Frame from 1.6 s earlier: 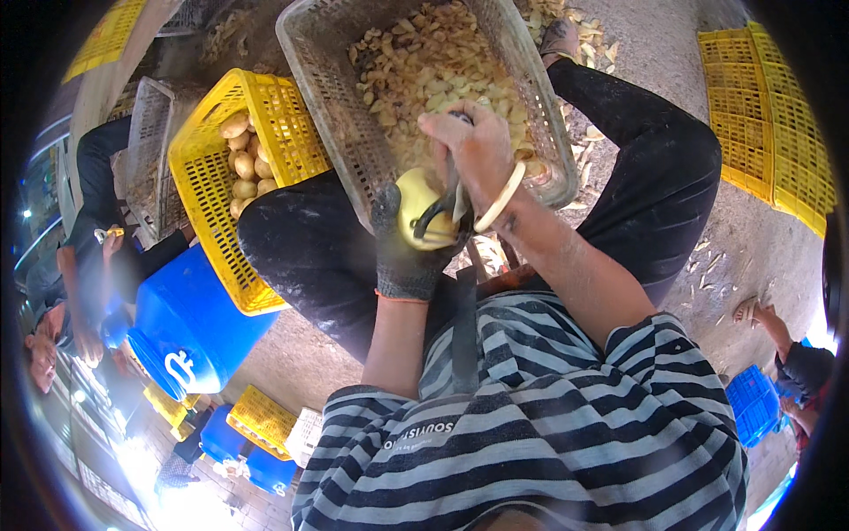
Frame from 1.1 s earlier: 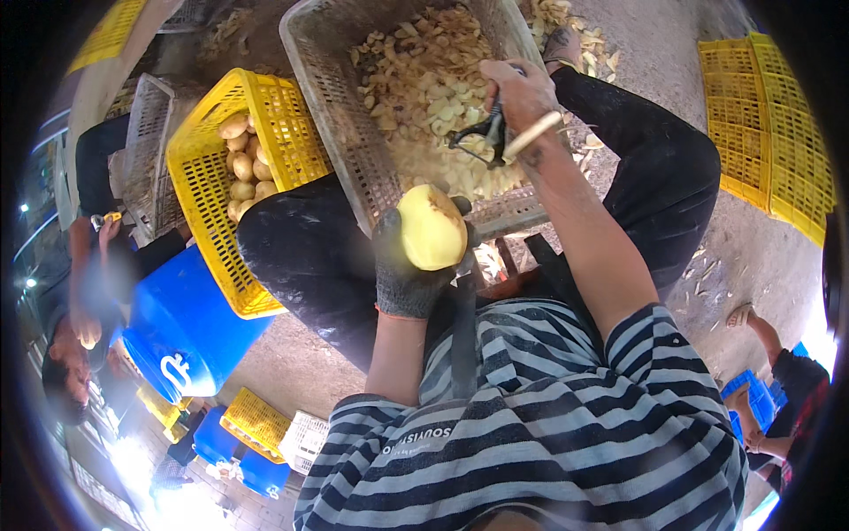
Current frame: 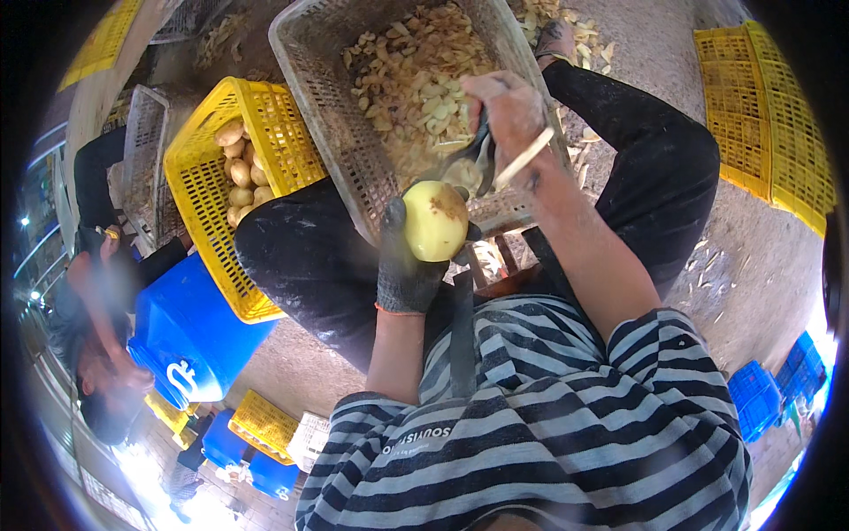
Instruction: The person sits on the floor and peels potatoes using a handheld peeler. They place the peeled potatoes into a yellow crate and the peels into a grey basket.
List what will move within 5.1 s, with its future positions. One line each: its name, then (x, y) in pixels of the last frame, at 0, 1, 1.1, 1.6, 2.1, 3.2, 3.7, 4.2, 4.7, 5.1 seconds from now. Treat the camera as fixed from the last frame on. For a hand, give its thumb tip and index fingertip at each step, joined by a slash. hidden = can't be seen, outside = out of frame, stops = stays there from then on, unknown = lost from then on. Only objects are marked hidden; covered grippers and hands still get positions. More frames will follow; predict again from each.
large peeled potato: (434, 220) (428, 218) (430, 220) (433, 218) (423, 203) (447, 231) (434, 218) (434, 222) (436, 207) (444, 222)
black Y-shaped peeler: (478, 150) (458, 189) (454, 190) (508, 127) (451, 208) (480, 138) (445, 186) (501, 129) (451, 173) (469, 144)
left hand: (384, 199)/(437, 182) (378, 196)/(430, 180) (382, 199)/(429, 183) (380, 199)/(429, 181) (390, 188)/(427, 174) (401, 204)/(435, 188) (381, 198)/(422, 181) (385, 204)/(422, 188) (451, 221)/(432, 177) (451, 229)/(437, 197)
right hand: (465, 81)/(472, 90) (440, 109)/(449, 116) (433, 117)/(440, 123) (504, 63)/(512, 67) (437, 123)/(451, 131) (470, 88)/(477, 86) (419, 117)/(430, 121) (498, 73)/(506, 77) (432, 94)/(438, 101) (463, 98)/(471, 94)

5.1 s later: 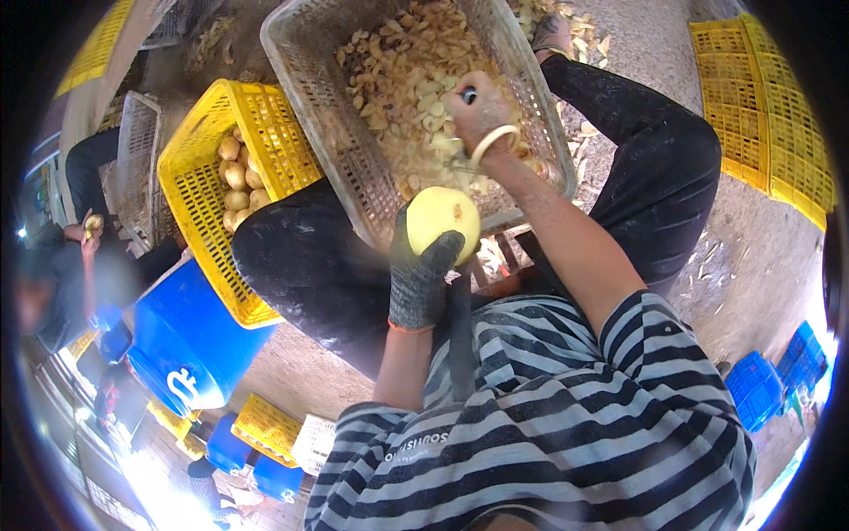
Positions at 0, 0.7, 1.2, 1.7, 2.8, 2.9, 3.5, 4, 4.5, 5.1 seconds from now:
large peeled potato: (443, 224) (448, 226) (422, 214) (424, 214) (439, 220) (433, 217) (454, 237) (438, 225) stops
black Y-shaped peeler: (464, 143) (469, 152) (490, 143) (445, 189) (492, 123) (471, 151) (500, 128) (525, 139) (544, 130) (503, 163)
left hand: (451, 231)/(435, 198) (456, 233)/(440, 198) (373, 200)/(422, 184) (383, 195)/(422, 178) (389, 202)/(425, 190) (384, 201)/(424, 186) (400, 205)/(441, 191) (396, 202)/(426, 192) (398, 201)/(426, 191) (388, 202)/(432, 185)
right hand: (457, 97)/(464, 93) (458, 96)/(466, 90) (482, 75)/(487, 80) (418, 120)/(425, 123) (480, 60)/(486, 63) (455, 78)/(462, 82) (490, 64)/(497, 67) (504, 73)/(511, 72) (541, 68)/(542, 78) (487, 84)/(485, 84)

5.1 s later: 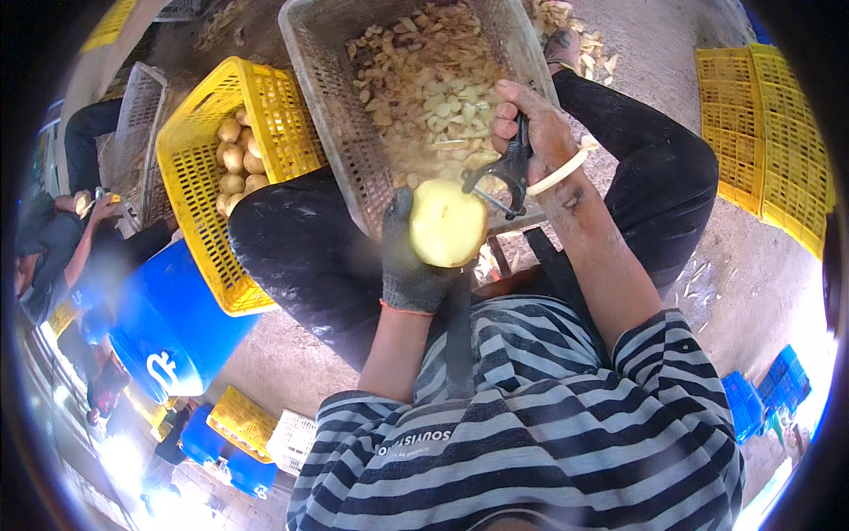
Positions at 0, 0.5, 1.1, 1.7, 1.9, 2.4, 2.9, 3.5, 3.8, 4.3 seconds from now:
large peeled potato: (447, 223) (445, 217) (448, 220) (449, 226) (444, 227) (441, 206) (440, 219) (441, 225) (461, 243) (434, 215)
black Y-shaped peeler: (511, 165) (471, 188) (468, 179) (509, 150) (520, 126) (497, 167) (494, 149) (473, 186) (478, 138) (475, 198)
left hand: (395, 192)/(439, 181) (401, 188)/(448, 174) (406, 192)/(435, 180) (408, 201)/(437, 187) (407, 203)/(435, 190) (406, 184)/(439, 177) (418, 201)/(442, 188) (412, 200)/(445, 187) (429, 225)/(458, 198) (399, 194)/(441, 182)
right hand: (504, 87)/(501, 87) (457, 95)/(465, 99) (463, 89)/(468, 92) (507, 84)/(510, 86) (523, 66)/(522, 66) (498, 90)/(494, 93) (492, 81)/(501, 87) (437, 112)/(447, 122) (460, 89)/(462, 94) (463, 107)/(478, 123)

